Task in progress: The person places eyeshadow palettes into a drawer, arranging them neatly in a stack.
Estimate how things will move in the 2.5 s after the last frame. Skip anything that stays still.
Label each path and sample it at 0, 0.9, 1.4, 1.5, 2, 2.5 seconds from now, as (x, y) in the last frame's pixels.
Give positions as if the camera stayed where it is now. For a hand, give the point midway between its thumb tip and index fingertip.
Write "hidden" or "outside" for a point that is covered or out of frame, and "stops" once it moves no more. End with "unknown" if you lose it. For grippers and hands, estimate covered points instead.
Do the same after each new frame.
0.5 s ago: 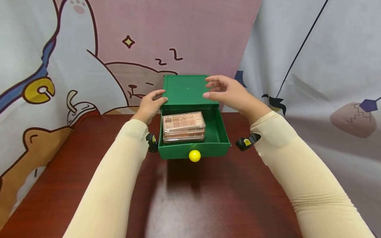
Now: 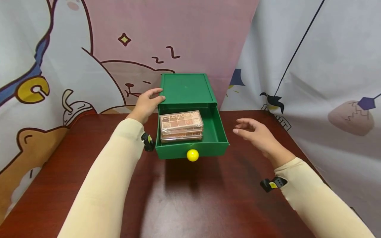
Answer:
green drawer with yellow knob: (192, 148) (192, 148) (191, 146) (191, 143) (189, 123) (188, 114)
right hand: (239, 126) (199, 162) (194, 152) (194, 149) (192, 128) (191, 118)

